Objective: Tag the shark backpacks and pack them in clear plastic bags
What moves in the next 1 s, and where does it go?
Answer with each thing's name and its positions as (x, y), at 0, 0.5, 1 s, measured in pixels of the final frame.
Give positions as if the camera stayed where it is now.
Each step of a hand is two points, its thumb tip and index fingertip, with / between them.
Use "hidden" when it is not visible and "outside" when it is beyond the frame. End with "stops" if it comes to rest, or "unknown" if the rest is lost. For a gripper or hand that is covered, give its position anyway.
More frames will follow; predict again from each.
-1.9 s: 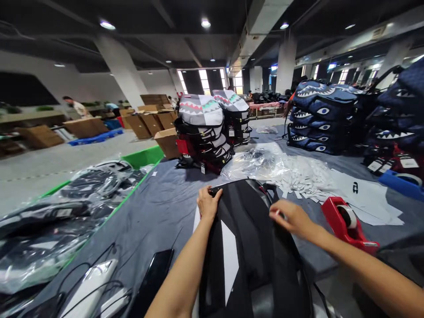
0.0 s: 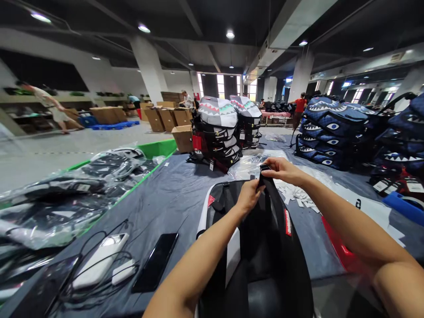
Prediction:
black backpack with white trim: (255, 252) (251, 241) (251, 245)
left hand: (266, 189)/(266, 188) (263, 241)/(252, 257) (232, 194)/(228, 185)
right hand: (262, 173)/(263, 171) (247, 189)/(251, 181) (247, 190)/(249, 180)

